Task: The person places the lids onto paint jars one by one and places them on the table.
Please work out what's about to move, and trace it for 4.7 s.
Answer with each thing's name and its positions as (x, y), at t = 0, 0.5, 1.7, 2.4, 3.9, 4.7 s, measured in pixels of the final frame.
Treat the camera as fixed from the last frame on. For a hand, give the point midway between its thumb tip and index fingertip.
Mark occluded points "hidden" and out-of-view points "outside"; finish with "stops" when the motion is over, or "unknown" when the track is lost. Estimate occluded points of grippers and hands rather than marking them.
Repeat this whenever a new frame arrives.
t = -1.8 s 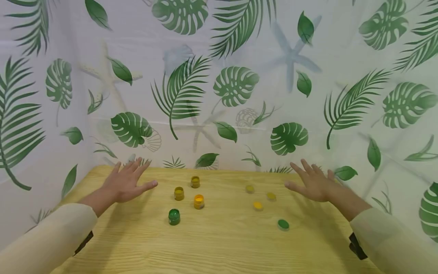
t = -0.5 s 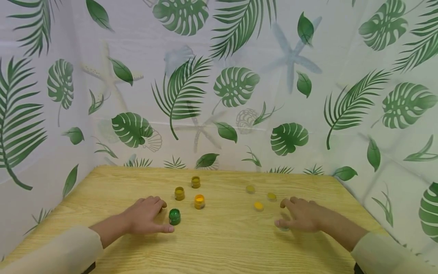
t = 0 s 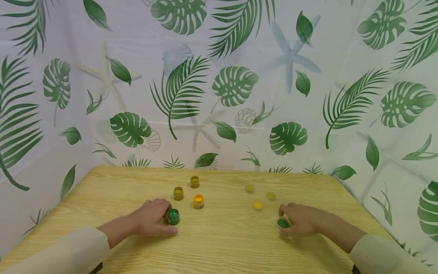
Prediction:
green paint jar: (173, 217) (174, 216) (183, 217) (200, 231) (221, 238) (221, 239)
green jar lid: (283, 224) (282, 224) (266, 221) (247, 224) (225, 231) (224, 232)
left hand: (185, 214) (185, 213) (193, 215) (209, 228) (228, 233) (229, 233)
right hand: (282, 218) (283, 221) (269, 218) (252, 220) (233, 226) (233, 228)

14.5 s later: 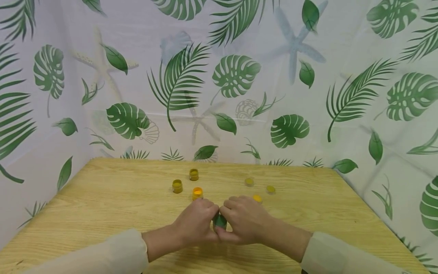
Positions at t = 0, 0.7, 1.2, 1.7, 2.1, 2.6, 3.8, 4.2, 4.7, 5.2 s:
green paint jar: (218, 224) (227, 225) (252, 218) (279, 212) (283, 212) stops
green jar lid: (221, 221) (228, 221) (254, 214) (280, 207) (284, 208) stops
orange-yellow paint jar: (197, 194) (197, 194) (197, 194) (197, 194) (197, 194) (197, 193) (199, 197) (203, 207) (205, 212) (205, 214)
orange-yellow jar lid: (257, 199) (257, 199) (257, 199) (257, 199) (257, 199) (257, 199) (249, 200) (234, 203) (220, 202) (216, 207)
left hand: (227, 221) (226, 221) (208, 203) (199, 195) (203, 193) (203, 192) (206, 196) (209, 204) (211, 208) (212, 210)
right hand: (230, 217) (237, 219) (260, 213) (282, 206) (287, 207) (274, 194) (256, 199) (242, 203) (231, 201) (226, 206)

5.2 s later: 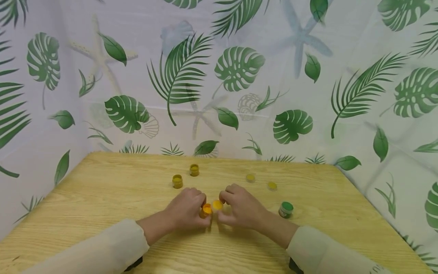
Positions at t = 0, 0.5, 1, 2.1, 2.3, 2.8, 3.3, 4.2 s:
orange-yellow paint jar: (206, 211) (207, 212) (210, 212) (212, 210) (213, 210) (213, 212) (215, 216) (213, 212)
left hand: (213, 207) (216, 209) (219, 208) (220, 206) (220, 206) stops

